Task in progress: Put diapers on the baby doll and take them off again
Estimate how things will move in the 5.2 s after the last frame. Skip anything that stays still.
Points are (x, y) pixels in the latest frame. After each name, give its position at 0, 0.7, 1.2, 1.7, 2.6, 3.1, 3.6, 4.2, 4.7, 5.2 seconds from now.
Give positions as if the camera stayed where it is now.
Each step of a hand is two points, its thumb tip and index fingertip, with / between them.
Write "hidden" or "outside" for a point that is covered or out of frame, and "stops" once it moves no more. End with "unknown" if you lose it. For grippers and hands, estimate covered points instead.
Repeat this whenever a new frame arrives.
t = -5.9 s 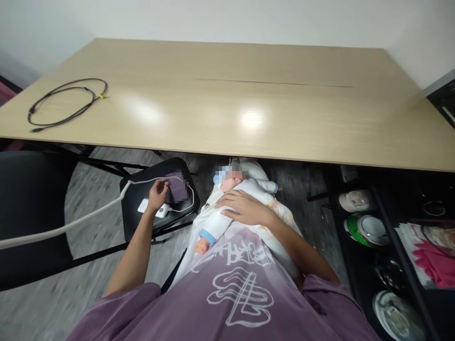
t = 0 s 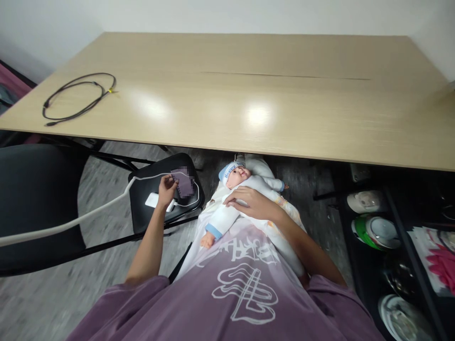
left hand: (179, 181)/(172, 177) (175, 178)/(171, 178) (178, 181)/(171, 178) (175, 179)/(171, 178) (181, 185)/(171, 178) (183, 183)/(173, 178) (170, 177)/(177, 181) (184, 185)/(178, 178) (193, 195)/(182, 184) (192, 197)/(182, 185)

